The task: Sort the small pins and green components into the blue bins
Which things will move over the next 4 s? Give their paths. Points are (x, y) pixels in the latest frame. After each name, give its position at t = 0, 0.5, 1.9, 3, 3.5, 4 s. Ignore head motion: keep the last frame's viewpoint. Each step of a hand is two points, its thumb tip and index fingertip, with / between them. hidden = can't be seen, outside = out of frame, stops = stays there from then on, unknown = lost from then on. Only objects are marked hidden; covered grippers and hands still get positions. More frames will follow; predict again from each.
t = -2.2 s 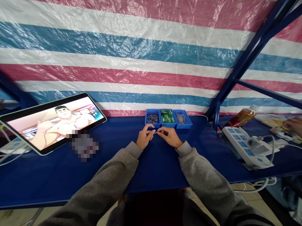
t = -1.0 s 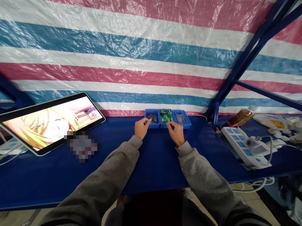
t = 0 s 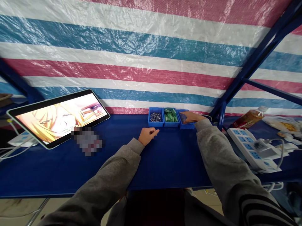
single metal pin: hidden hidden hidden hidden (157, 129) (155, 141)
bunch of small clear bags: (184, 117) (182, 118) (182, 118) (177, 124) (169, 136) (170, 140)
left hand: (159, 130)/(155, 138) (159, 130)/(155, 137) (160, 131)/(156, 138) (158, 128)/(158, 128) (155, 124)/(154, 126) (156, 133)/(156, 134)
right hand: (183, 124)/(178, 113) (181, 121)/(176, 113) (179, 117)/(178, 114) (172, 117)/(169, 115) (163, 130)/(161, 129) (164, 131)/(161, 130)

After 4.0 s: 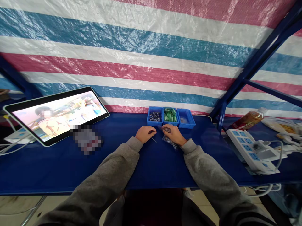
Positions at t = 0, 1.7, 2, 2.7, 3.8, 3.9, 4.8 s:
bunch of small clear bags: (170, 140) (172, 143) (171, 143) (169, 140) (162, 140) (165, 139) (165, 139)
left hand: (156, 133)/(156, 133) (167, 157)/(173, 141) (167, 157)/(171, 144) (170, 160)/(175, 148) (157, 130)/(158, 129) (159, 133)/(160, 129) (166, 145)/(166, 134)

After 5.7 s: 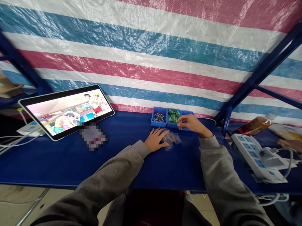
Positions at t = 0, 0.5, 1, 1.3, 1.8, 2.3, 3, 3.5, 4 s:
left hand: (169, 144)/(169, 131) (169, 144)/(167, 130) (167, 142)/(166, 129) (166, 138)/(167, 129) stops
right hand: (177, 124)/(177, 123) (171, 144)/(170, 132) (167, 143)/(169, 128) (173, 134)/(172, 126) (175, 118)/(174, 109) (171, 123)/(169, 110) (170, 123)/(167, 113) (171, 123)/(167, 114) (171, 119)/(168, 112)

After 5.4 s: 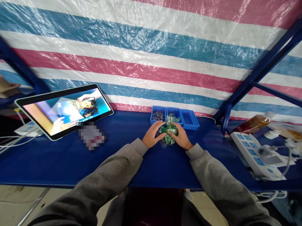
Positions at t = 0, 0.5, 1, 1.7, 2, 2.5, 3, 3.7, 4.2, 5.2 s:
large bunch of green packets: (169, 132) (169, 139) (168, 142) (165, 139) (165, 139) (170, 139) stops
small bunch of green packets: (173, 117) (173, 117) (173, 117) (173, 117) (173, 117) (173, 117) (172, 118) (172, 117) (174, 120) (169, 132)
left hand: (165, 133)/(166, 123) (168, 141)/(167, 128) (167, 143)/(170, 128) (162, 137)/(166, 129) (162, 136)/(165, 131) (162, 136)/(166, 129) (162, 137)/(165, 130) (162, 137)/(166, 130) (158, 127)/(160, 122) (165, 151)/(171, 137)
right hand: (168, 131)/(169, 123) (171, 133)/(170, 123) (170, 147)/(167, 132) (168, 144)/(167, 129) (169, 142)/(167, 129) (181, 121)/(171, 117) (177, 119)/(168, 116) (177, 117)/(170, 117) (176, 119)/(169, 118) (173, 149)/(175, 130)

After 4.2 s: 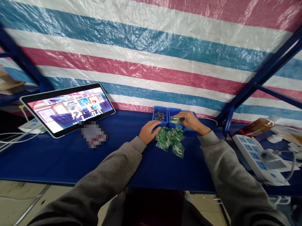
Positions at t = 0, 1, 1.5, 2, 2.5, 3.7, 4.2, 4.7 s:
blue plastic bin: (160, 116) (160, 116) (160, 116) (160, 116) (160, 116) (172, 117) (176, 121) (175, 121)
pile of small metal pins: (160, 116) (160, 116) (160, 116) (160, 116) (160, 116) (171, 117) (176, 123) (175, 127)
large bunch of green packets: (171, 140) (171, 140) (170, 138) (165, 136) stops
small bunch of green packets: (176, 121) (172, 132) (172, 132) hidden hidden hidden hidden hidden
left hand: (160, 128)/(162, 123) (167, 152)/(173, 138) (167, 148)/(172, 135) unknown
right hand: (178, 120)/(171, 119) (175, 150)/(177, 131) (175, 141)/(175, 128) (175, 139)/(185, 122) (179, 134)/(185, 121) (183, 120)/(180, 125) (189, 122)/(186, 116) (188, 127)/(185, 118)

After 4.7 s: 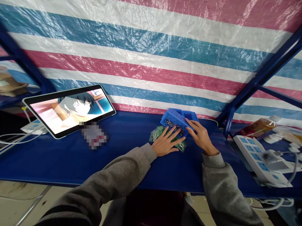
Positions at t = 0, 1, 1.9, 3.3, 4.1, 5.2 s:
blue plastic bin: (176, 122) (176, 123) (179, 121) (153, 109) (155, 110) (161, 116)
pile of small metal pins: (175, 128) (181, 149) stops
right hand: (188, 128)/(185, 119) (188, 133)/(185, 123) (190, 131)/(188, 121) (167, 125)/(167, 125) (162, 129)/(163, 130) (156, 140)/(160, 131)

